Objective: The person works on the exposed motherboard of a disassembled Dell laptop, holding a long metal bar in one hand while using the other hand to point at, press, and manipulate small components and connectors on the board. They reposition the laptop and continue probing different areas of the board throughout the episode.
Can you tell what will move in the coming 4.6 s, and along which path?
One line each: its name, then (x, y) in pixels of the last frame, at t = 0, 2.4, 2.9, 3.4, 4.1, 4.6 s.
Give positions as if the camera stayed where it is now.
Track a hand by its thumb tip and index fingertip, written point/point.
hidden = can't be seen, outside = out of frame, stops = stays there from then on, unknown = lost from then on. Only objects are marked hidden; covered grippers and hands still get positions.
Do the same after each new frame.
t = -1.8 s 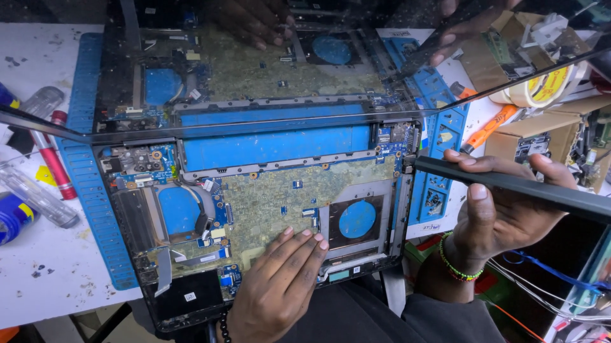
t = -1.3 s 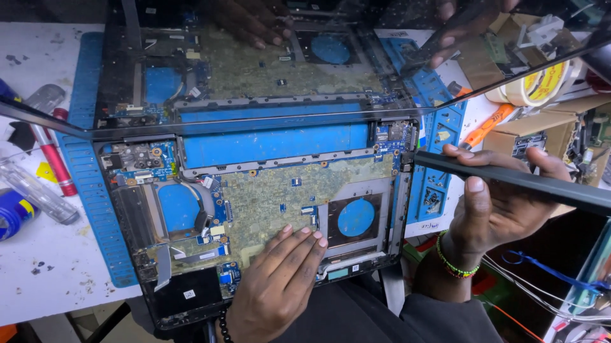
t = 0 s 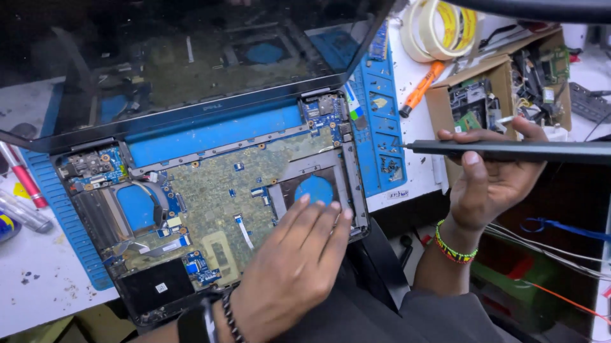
long gray metal electric screwdriver: (516, 151) (473, 140) hidden hidden (529, 158) (534, 159)
right hand: (473, 151)/(518, 123) (485, 143)/(482, 130) unknown

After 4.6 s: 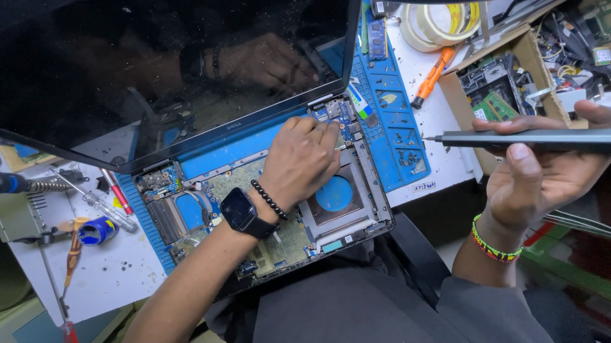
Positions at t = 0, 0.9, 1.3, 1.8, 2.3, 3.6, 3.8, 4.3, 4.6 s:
long gray metal electric screwdriver: (530, 139) (534, 145) (473, 162) (274, 210) (214, 182) (241, 194) (237, 200) (227, 199) (222, 200)
left hand: (339, 150)/(334, 127) (348, 145)/(347, 120) (345, 218)/(332, 176) (242, 272)/(229, 258) (235, 278)/(231, 259) stops
right hand: (520, 146)/(579, 109) (517, 152)/(578, 116) (472, 171)/(472, 158) (263, 225)/(253, 192) (211, 199)/(197, 170) (228, 207)/(227, 196) (223, 212)/(228, 200) (216, 211)/(218, 199) (213, 212)/(212, 197)

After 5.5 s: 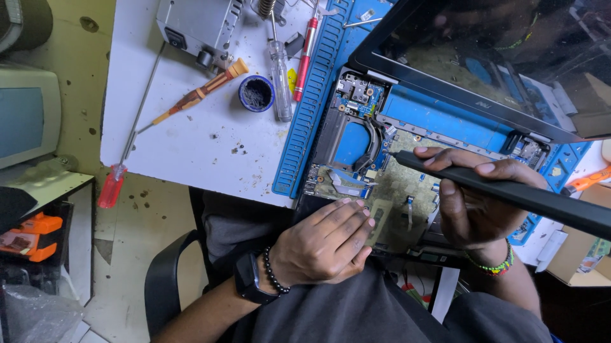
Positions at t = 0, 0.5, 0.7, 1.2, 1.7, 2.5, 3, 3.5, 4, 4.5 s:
long gray metal electric screwdriver: (504, 191) (505, 191) (506, 193) (515, 187) (564, 232) outside outside outside outside (591, 273)
left hand: (371, 248)/(370, 224) (370, 247)/(370, 224) (370, 247)/(371, 224) (373, 247)/(374, 225) (392, 211)/(392, 191) (514, 260)/(530, 255) (517, 185)/(520, 203) (520, 191)/(521, 205) (486, 275)/(480, 258) (408, 214)/(423, 193)
right hand: (451, 184)/(487, 177) (451, 186)/(488, 177) (452, 187)/(492, 180) (466, 184)/(512, 160) (518, 225)/(583, 209) outside outside outside outside outside/(592, 273)

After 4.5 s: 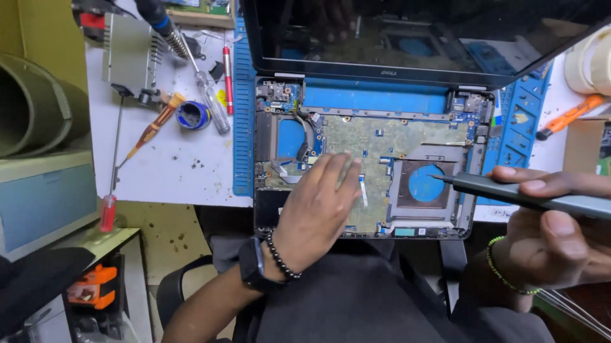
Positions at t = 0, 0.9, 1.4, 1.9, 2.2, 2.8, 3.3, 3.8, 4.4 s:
long gray metal electric screwdriver: (539, 198) outside outside outside outside outside (591, 161) (590, 150) (593, 152)
left hand: (354, 185)/(359, 161) (442, 134)/(459, 118) (451, 137)/(467, 119) (463, 133)/(480, 116) (468, 128)/(482, 119) (398, 197)/(399, 165) (376, 230)/(378, 197) (373, 230)/(379, 200) (361, 235)/(366, 204)
right hand: (563, 218)/(545, 200) outside outside outside outside (599, 188)/outside (574, 165)/outside (563, 153)/outside (569, 154)/outside

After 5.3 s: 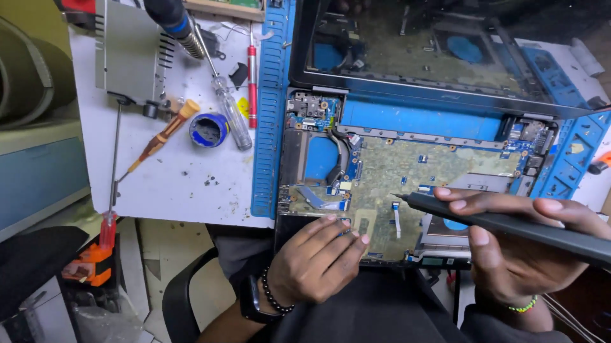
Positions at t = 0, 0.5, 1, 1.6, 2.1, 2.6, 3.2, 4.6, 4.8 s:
long gray metal electric screwdriver: (511, 225) (470, 220) (443, 219) (493, 223) (547, 246) (573, 252) (573, 249) (560, 226) (557, 225)
left hand: (364, 253)/(366, 238) (358, 256)/(361, 244) (354, 258)/(361, 244) (362, 256)/(367, 242) (377, 196)/(359, 158) (378, 186)/(354, 153) (384, 196)/(365, 164) (363, 171)/(368, 146) (330, 162)/(366, 132)
right hand: (477, 225)/(539, 203) (429, 222)/(471, 198) (417, 222)/(461, 202) (505, 241)/(498, 222) (534, 251)/(601, 232) (547, 250)/outside (539, 243)/(609, 233) (503, 220)/(562, 199) (503, 220)/(561, 199)

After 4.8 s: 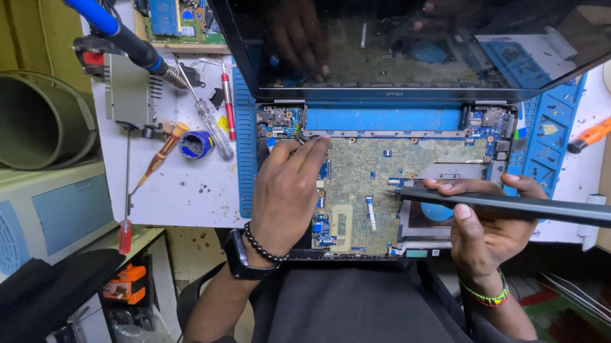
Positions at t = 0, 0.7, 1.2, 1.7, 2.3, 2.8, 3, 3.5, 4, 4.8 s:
long gray metal electric screwdriver: (508, 204) (497, 200) (498, 201) (528, 214) (522, 216) (518, 217) (521, 218) (527, 230) (524, 237) (523, 234)
left hand: (300, 167)/(324, 136) (311, 151)/(320, 139) (316, 153)/(324, 141) (315, 153)/(323, 145) (317, 152)/(324, 143) (317, 150)/(324, 142) (317, 149)/(324, 142) (317, 149)/(324, 141) (320, 150)/(325, 143) (324, 149)/(326, 144)
right hand: (461, 204)/(507, 178) (461, 201)/(506, 175) (459, 202)/(503, 179) (504, 214)/(562, 200) (503, 216)/(565, 203) (507, 220)/(568, 210) (507, 221)/(571, 210) (513, 239)/(585, 235) (498, 238)/(569, 231) (502, 238)/(566, 232)

